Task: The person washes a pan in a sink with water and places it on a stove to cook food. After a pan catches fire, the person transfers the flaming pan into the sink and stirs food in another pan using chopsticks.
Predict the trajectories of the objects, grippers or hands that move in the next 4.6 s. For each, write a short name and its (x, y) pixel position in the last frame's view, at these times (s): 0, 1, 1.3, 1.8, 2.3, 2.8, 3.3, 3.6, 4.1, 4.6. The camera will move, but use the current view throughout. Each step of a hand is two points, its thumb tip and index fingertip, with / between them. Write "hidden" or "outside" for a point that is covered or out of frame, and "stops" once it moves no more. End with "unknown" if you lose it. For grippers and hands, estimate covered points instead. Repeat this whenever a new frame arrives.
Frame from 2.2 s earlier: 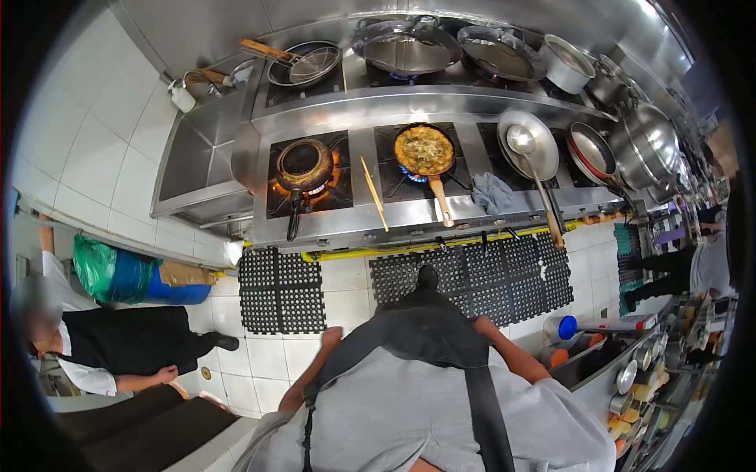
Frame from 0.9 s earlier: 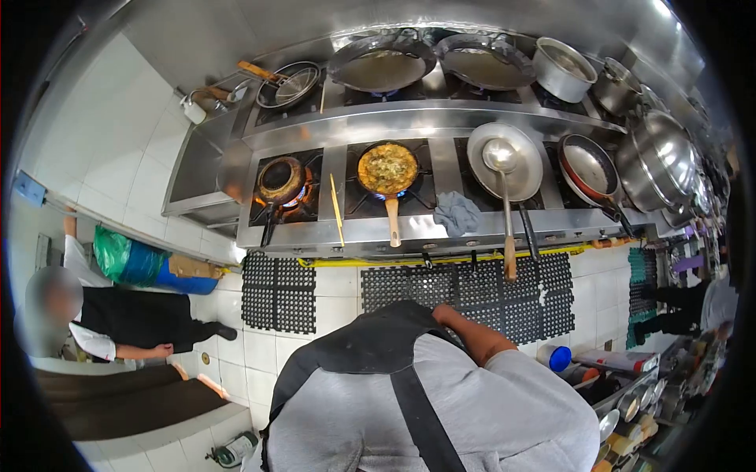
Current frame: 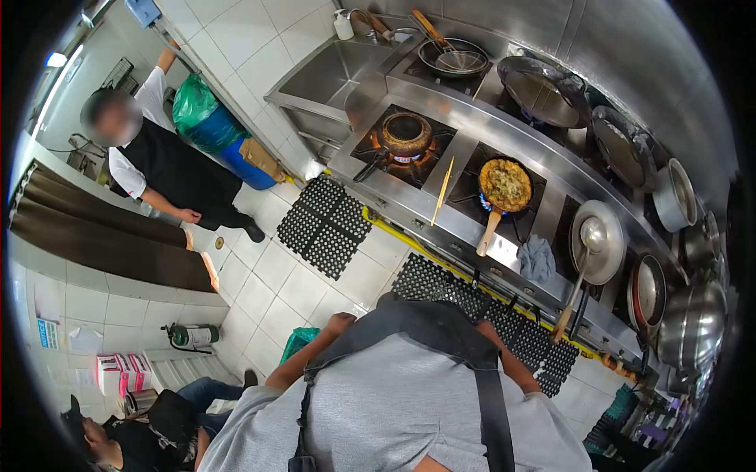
wooden-handled frying pan with omelette: (504, 186) (504, 186) (504, 186) (504, 186) (504, 186) (504, 186) (507, 194) (508, 194) (504, 197) (507, 204)
left hand: (354, 323)/(354, 317) (352, 325)/(355, 322) (350, 328)/(355, 324) (350, 327)/(348, 322) (352, 318)/(352, 318) (350, 317)/(349, 318) (337, 322)/(337, 324) (332, 324)/(333, 326) (339, 314)/(339, 315) unknown
right hand: (468, 329)/(472, 329) (466, 337)/(469, 338) (465, 337)/(468, 338) (463, 338)/(465, 338) (458, 336)/(462, 337) (492, 250)/(476, 257) (484, 238)/(482, 246) (487, 241)/(484, 247) (490, 236)/(487, 249) (479, 240)/(475, 252)

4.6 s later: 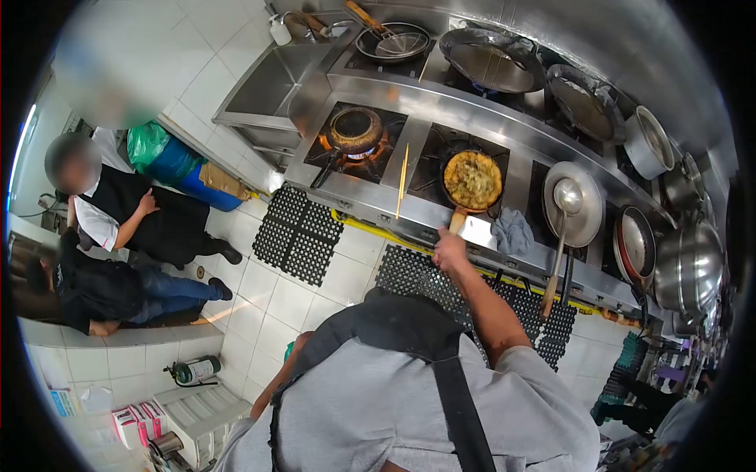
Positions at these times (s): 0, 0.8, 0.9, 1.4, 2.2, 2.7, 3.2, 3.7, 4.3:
wooden-handled frying pan with omelette: (471, 182) (463, 177) (466, 177) (462, 172) (470, 172) (467, 164) stops
right hand: (447, 226)/(445, 238) (476, 220)/(475, 239) (480, 219)/(480, 237) (446, 206)/(439, 223) (470, 215)/(463, 231) (471, 269)/(454, 287) (455, 310)/(459, 308) (421, 240)/(434, 244) (427, 234)/(430, 237)

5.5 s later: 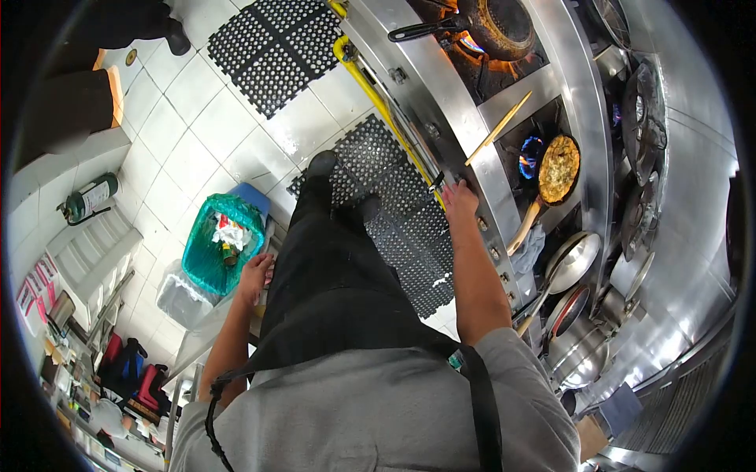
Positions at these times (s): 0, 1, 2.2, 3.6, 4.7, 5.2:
wooden-handled frying pan with omelette: (558, 170) (558, 170) (558, 170) (602, 183) (601, 27) hidden
left hand: (270, 256)/(274, 256) (258, 225)/(260, 224) (242, 166)/(241, 156) (223, 71)/(227, 66) (215, 94)/(221, 82) (180, 102)/(185, 101)
right hand: (464, 180)/(456, 181) (429, 221)/(427, 218) (538, 244)/(518, 231) (578, 190)/(567, 188) (586, 44)/(570, 46) unknown

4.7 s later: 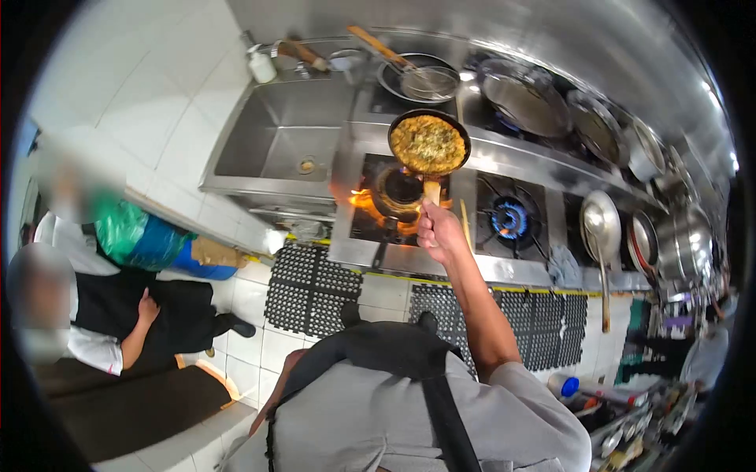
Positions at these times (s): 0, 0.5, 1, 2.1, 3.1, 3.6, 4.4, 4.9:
wooden-handled frying pan with omelette: (429, 144) (311, 109) (251, 20) (395, 135) (524, 219) stops
charred black-handled frying pan: (398, 191) (398, 191) (398, 191) (398, 191) (400, 191) (396, 161) (394, 176) (402, 183)
left hand: (312, 355)/(309, 347) (295, 372)/(296, 369) (292, 377)/(295, 375) (297, 354)/(296, 348) (388, 256)/(376, 247) (385, 240)/(379, 247) (366, 248)/(363, 260) (379, 251)/(376, 261)
right hand: (429, 199)/(426, 212) (311, 151)/(313, 163) (245, 78)/(250, 90) (405, 208)/(405, 218) (533, 302)/(513, 305) (484, 373)/(476, 376) (467, 336)/(463, 338) (464, 318)/(468, 315)

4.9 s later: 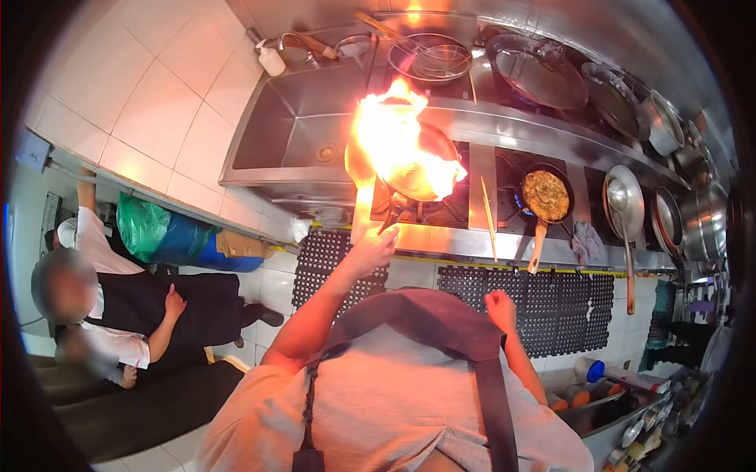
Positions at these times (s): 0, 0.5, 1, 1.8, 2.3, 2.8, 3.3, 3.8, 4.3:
charred black-handled frying pan: (418, 162) (356, 103) (287, 124) (262, 122) (260, 120) (258, 117) (257, 121) stops
pair of wooden chopsticks: (489, 218) (493, 209) (499, 210) (272, 149) (276, 124) (274, 135) (279, 139) (276, 145) (276, 147)
left hand: (397, 231)/(394, 241) (346, 169)/(353, 187) (289, 169)/(293, 182) (259, 174)/(258, 182) (253, 161)/(251, 168) (250, 157)/(247, 165) (250, 159)/(247, 168) (250, 162)/(247, 171) (252, 168)/(250, 173)
right hand: (488, 298)/(492, 295) (490, 237)/(496, 236) (494, 232)/(497, 233) (276, 160)/(281, 159) (272, 134)/(276, 130) (273, 142)/(276, 142) (274, 146)/(277, 146) (273, 151)/(276, 153) (278, 146)/(282, 146)

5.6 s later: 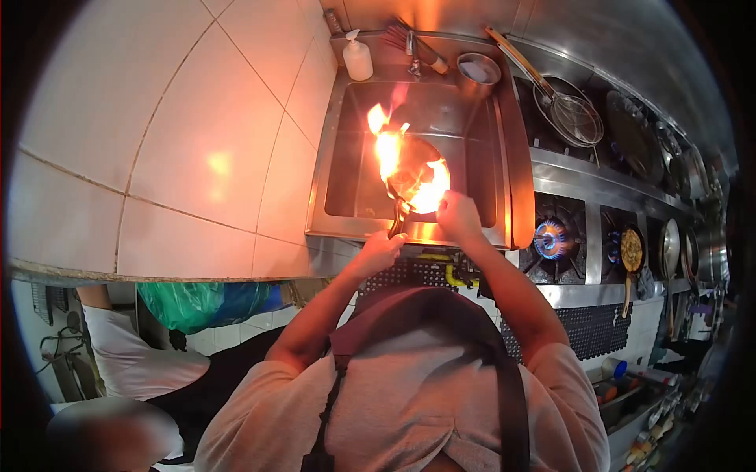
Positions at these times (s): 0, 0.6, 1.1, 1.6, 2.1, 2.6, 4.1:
charred black-handled frying pan: (416, 172) (407, 161) (412, 209) (400, 146) (390, 135) (395, 139) (424, 154)
pair of wooden chopsticks: (429, 189) (469, 184) (478, 231) (484, 227) (471, 226) (477, 225) (492, 247)
left hand: (404, 237)/(397, 248) (391, 220)/(384, 224) (383, 235)/(372, 232) (385, 211)/(385, 226) (383, 218)/(377, 231) (384, 213)/(377, 229) (373, 97)/(369, 96)
right hand: (442, 201)/(445, 203) (487, 203)/(487, 205) (493, 257)/(495, 258) (494, 250)/(492, 252) (482, 250)/(480, 253) (486, 249)/(485, 253) (505, 281)/(504, 282)

